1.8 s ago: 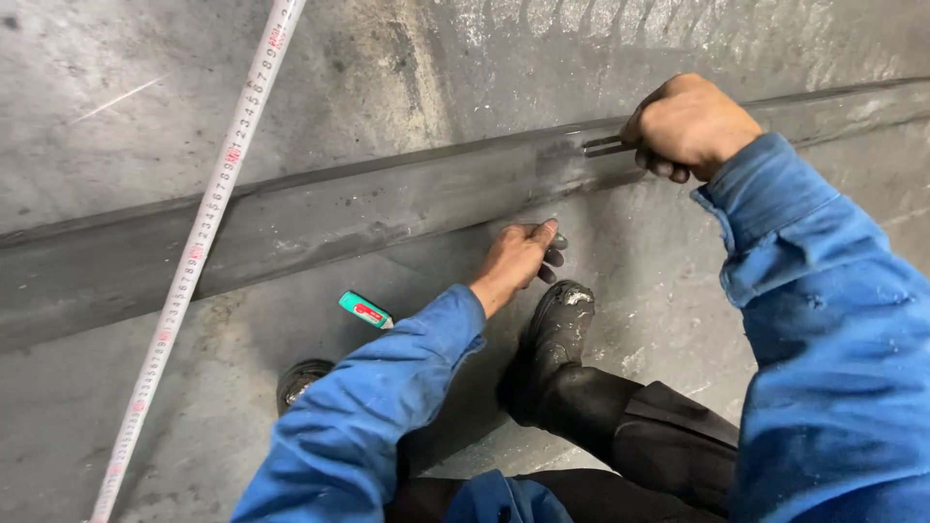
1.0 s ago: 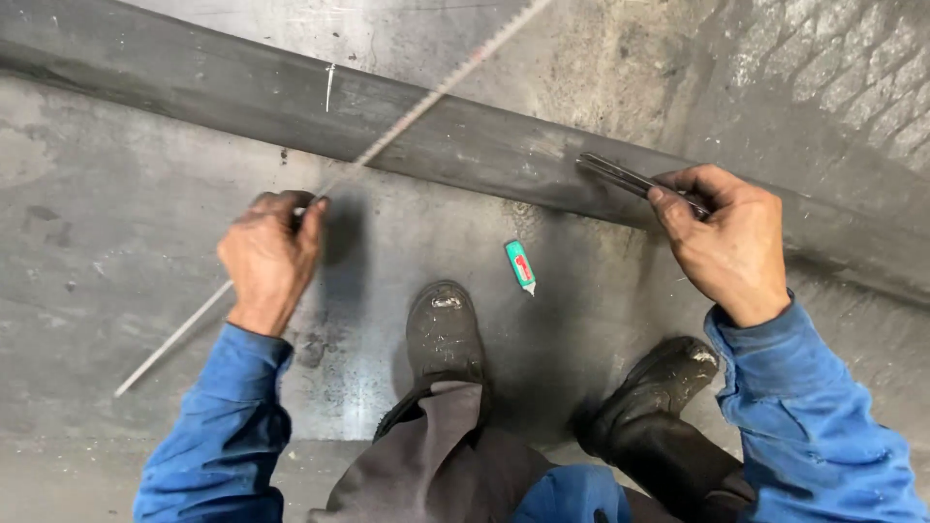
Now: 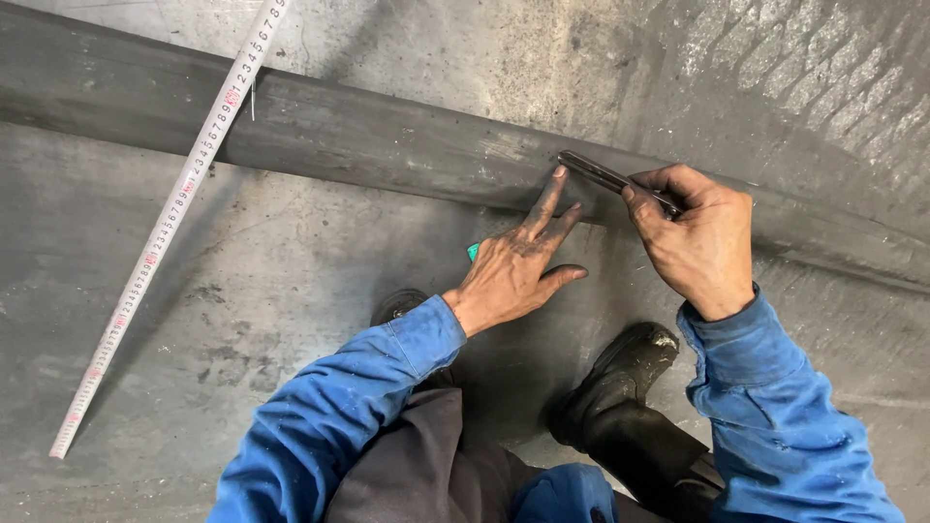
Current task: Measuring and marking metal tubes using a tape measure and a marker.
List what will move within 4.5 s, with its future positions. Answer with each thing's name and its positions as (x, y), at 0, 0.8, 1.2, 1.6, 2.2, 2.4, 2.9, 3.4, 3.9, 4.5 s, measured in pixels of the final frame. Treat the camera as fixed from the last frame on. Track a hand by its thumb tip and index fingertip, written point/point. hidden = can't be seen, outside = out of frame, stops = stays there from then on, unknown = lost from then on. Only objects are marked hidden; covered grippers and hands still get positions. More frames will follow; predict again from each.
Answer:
long dark metal tube: (407, 145) (407, 145) (407, 145) (395, 140) (383, 139) (368, 135) (351, 109) (244, 129) stops
white tape measure strip: (196, 167) (196, 167) (196, 167) (196, 167) (196, 167) (196, 167) (196, 167) (196, 167) (196, 167) (198, 102)
green marker with white tip: (474, 253) (474, 253) (474, 253) (474, 253) (474, 253) (474, 253) (474, 253) (492, 270) (246, 293) (196, 211)
slim two-pronged metal tool: (613, 179) (615, 177) (601, 165) (582, 155) (604, 184) (587, 175) (590, 157) (599, 236) (504, 285) (509, 272)
left hand: (583, 269)/(579, 203) (578, 268)/(573, 211) (580, 265)/(575, 222) (571, 221)/(582, 213) (579, 171)/(596, 198) (574, 169)/(585, 198) (547, 191)/(572, 211) (478, 272)/(485, 257) (285, 285)/(263, 275) (260, 203)/(227, 232)
right hand: (635, 201)/(635, 183) (638, 195)/(641, 186) (647, 182)/(641, 177) (617, 161)/(629, 159) (613, 230)/(622, 179) (627, 207)/(596, 179) (601, 145)/(594, 161) (624, 271)/(606, 243) (530, 300)/(510, 223) (529, 288)/(503, 243)

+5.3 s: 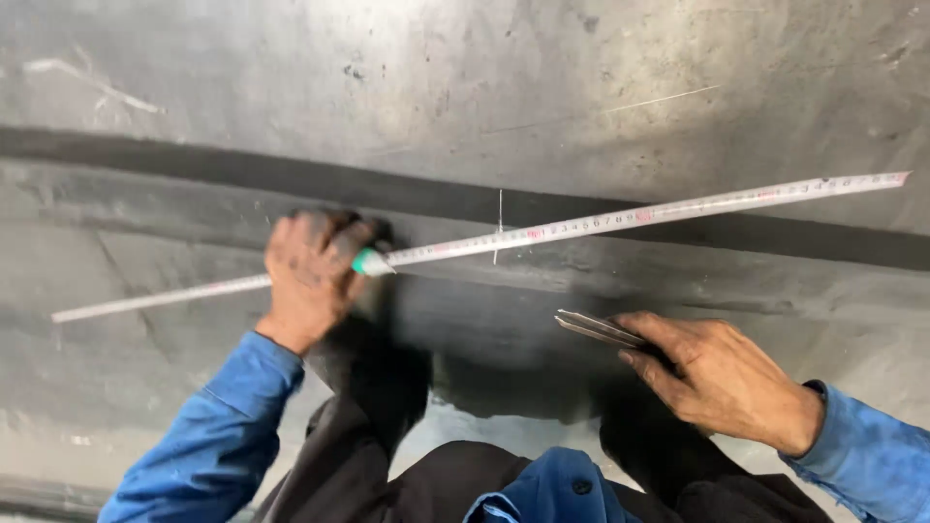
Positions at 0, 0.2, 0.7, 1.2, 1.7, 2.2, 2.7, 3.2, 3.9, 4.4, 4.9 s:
long dark metal tube: (480, 247) (480, 247) (480, 247) (480, 247) (480, 247) (446, 233) (449, 228) (452, 226) (454, 223) (457, 225) (412, 256)
white tape measure strip: (465, 247) (478, 252) (250, 167) (262, 95) (182, 70) (265, 91) (297, 98) (297, 96) (293, 93) (295, 87) (341, 200)
green marker with white tip: (371, 263) (416, 279) (255, 173) (241, 93) (153, 84) (135, 107) (148, 95) (144, 101) (142, 103) (143, 104) (255, 218)
slim two-pronged metal tool: (603, 330) (572, 323) (503, 364) (425, 307) (429, 288) stops
left hand: (375, 264)/(373, 222) (429, 257)/(425, 236) (264, 171)/(248, 145) (239, 118)/(226, 71) (149, 86)/(151, 76) (170, 99)/(151, 91) (182, 85)/(171, 79) (179, 87)/(162, 86) (171, 92)/(162, 88) (168, 91)/(163, 89) (266, 234)/(255, 218)
right hand: (633, 363)/(620, 328) (578, 364)/(579, 332) (500, 406)/(511, 395) (443, 326)/(447, 321) (336, 373)/(331, 360) (598, 219)/(623, 204) (592, 216)/(600, 213) (589, 217)/(594, 216) (591, 218)/(595, 216) (592, 220)/(596, 217) (462, 314)/(469, 304)

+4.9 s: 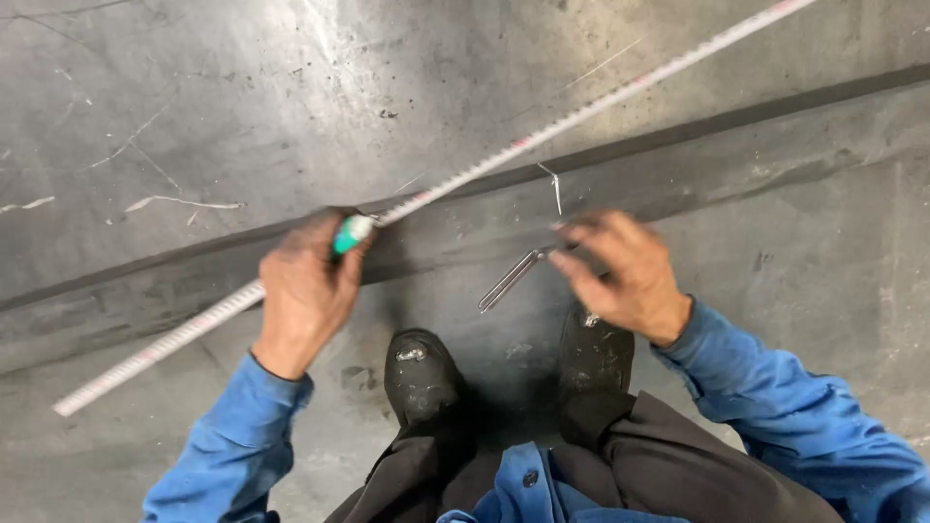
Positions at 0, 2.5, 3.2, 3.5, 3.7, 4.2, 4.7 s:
long dark metal tube: (494, 218) (344, 268) (470, 237) (474, 232) stops
white tape measure strip: (414, 203) (313, 260) (359, 238) (358, 237) (349, 241) (342, 244) (341, 242)
green marker with white tip: (353, 232) hidden (627, 191) (625, 192) (627, 192) (604, 196) (601, 194)
left hand: (366, 241)/(354, 230) (317, 252)/(307, 249) (316, 243)/(304, 237) (276, 251)/(264, 243) (247, 260)/(234, 253) (224, 265)/(215, 264) (221, 266)/(210, 261)

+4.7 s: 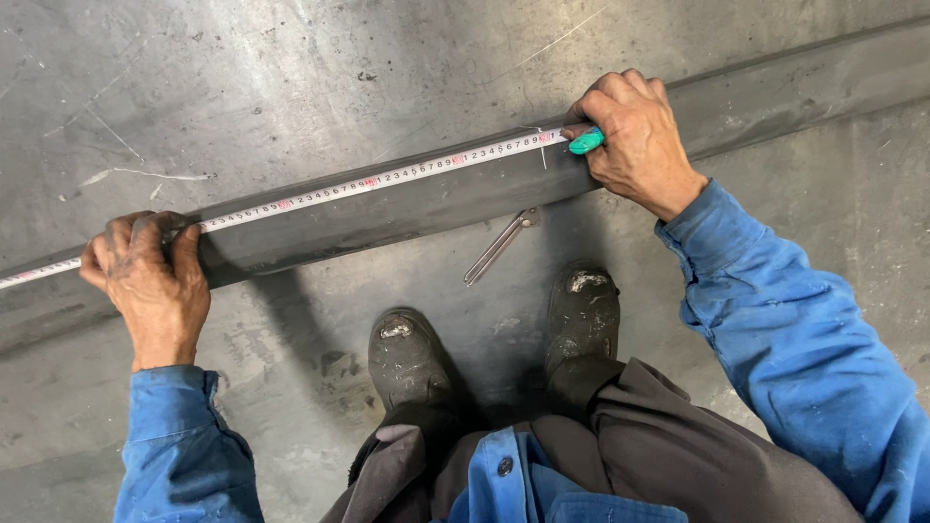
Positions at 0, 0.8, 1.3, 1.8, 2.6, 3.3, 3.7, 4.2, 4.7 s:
long dark metal tube: (465, 185) (444, 190) (382, 206) (347, 207) (289, 240) (367, 203) (398, 193) (411, 191) (421, 185)
white tape measure strip: (323, 195) (306, 198) (266, 208) (267, 204) (235, 222) (275, 207) (289, 204) stops
green marker with white tip: (586, 141) (585, 148) (590, 145) (595, 141) (529, 124) (570, 114) (579, 130) (571, 139) (569, 143)
left hand: (192, 227)/(180, 222) (192, 227)/(181, 224) (197, 226)/(185, 223) (203, 220)/(191, 216) (196, 226)/(193, 222) (212, 212)/(209, 209) (212, 219)/(210, 217) stops
right hand: (573, 126)/(580, 121) (566, 127)/(577, 123) (568, 121)/(583, 116) (574, 121)/(586, 112) (484, 155)/(498, 137) (538, 121)/(531, 104) (559, 136)/(561, 122) (551, 128)/(558, 121) (549, 131)/(557, 123)

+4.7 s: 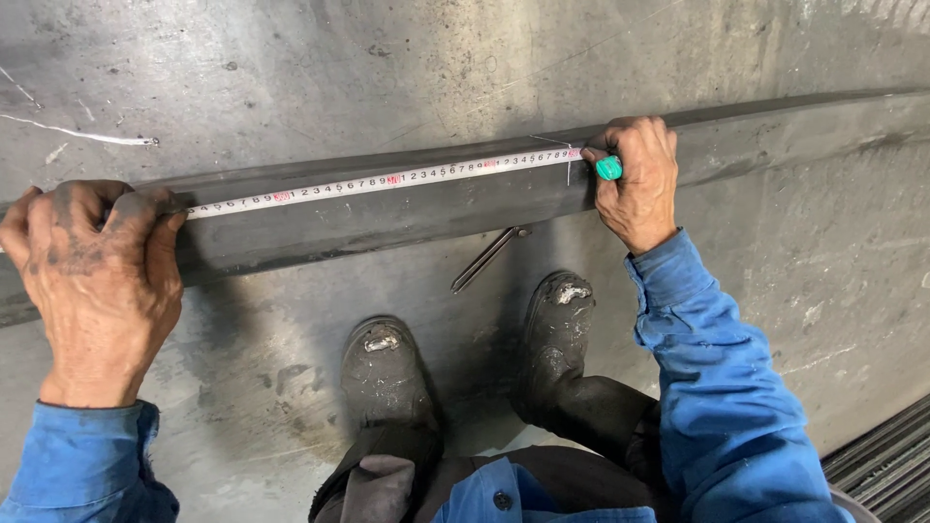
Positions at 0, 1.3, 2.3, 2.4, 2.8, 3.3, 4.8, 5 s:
long dark metal tube: (458, 192) (434, 194) (314, 215) (310, 216) (288, 225) (239, 246) (313, 224) (286, 232)
white tape measure strip: (288, 196) (282, 195) (224, 201) (226, 200) (215, 206) (188, 221) (217, 212) (205, 213)
green marker with white tip: (609, 167) (606, 165) (614, 161) (614, 161) (615, 160) (321, 200) (361, 215) (373, 175)
right hand: (588, 151)/(602, 146) (592, 153)/(597, 145) (597, 146)/(606, 142) (598, 147)/(603, 144) (590, 146)/(598, 136) (296, 218)/(299, 189) (345, 251)/(330, 226) (347, 200)/(337, 180)

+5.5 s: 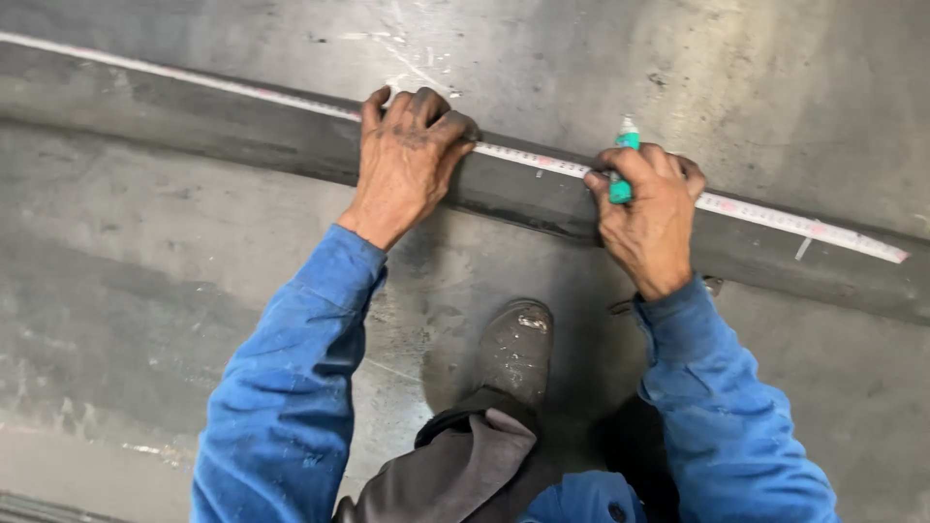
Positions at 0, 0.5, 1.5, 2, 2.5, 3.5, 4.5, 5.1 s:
long dark metal tube: (516, 185) (442, 175) (424, 170) (427, 172) (432, 174) (411, 180) (385, 172) (328, 147)
white tape measure strip: (487, 150) (402, 128) (394, 126) (395, 128) (398, 128) (376, 130) (313, 112) (286, 98)
green marker with white tip: (623, 160) (623, 165) (628, 164) (629, 162) (627, 166) (266, 118) (280, 116) (307, 51)
left hand: (467, 141)/(463, 130) (261, 91)/(256, 84) (241, 99)/(223, 82) (238, 101)/(220, 87) (238, 99)/(222, 75) (222, 80)/(222, 69) (220, 74)/(227, 54) (245, 106)/(231, 83)
right hand: (591, 182)/(602, 165) (592, 185)/(601, 167) (603, 181)/(611, 163) (602, 180)/(612, 164) (601, 181)/(610, 163) (250, 128)/(253, 110) (264, 124)/(271, 113) (312, 95)/(301, 70)

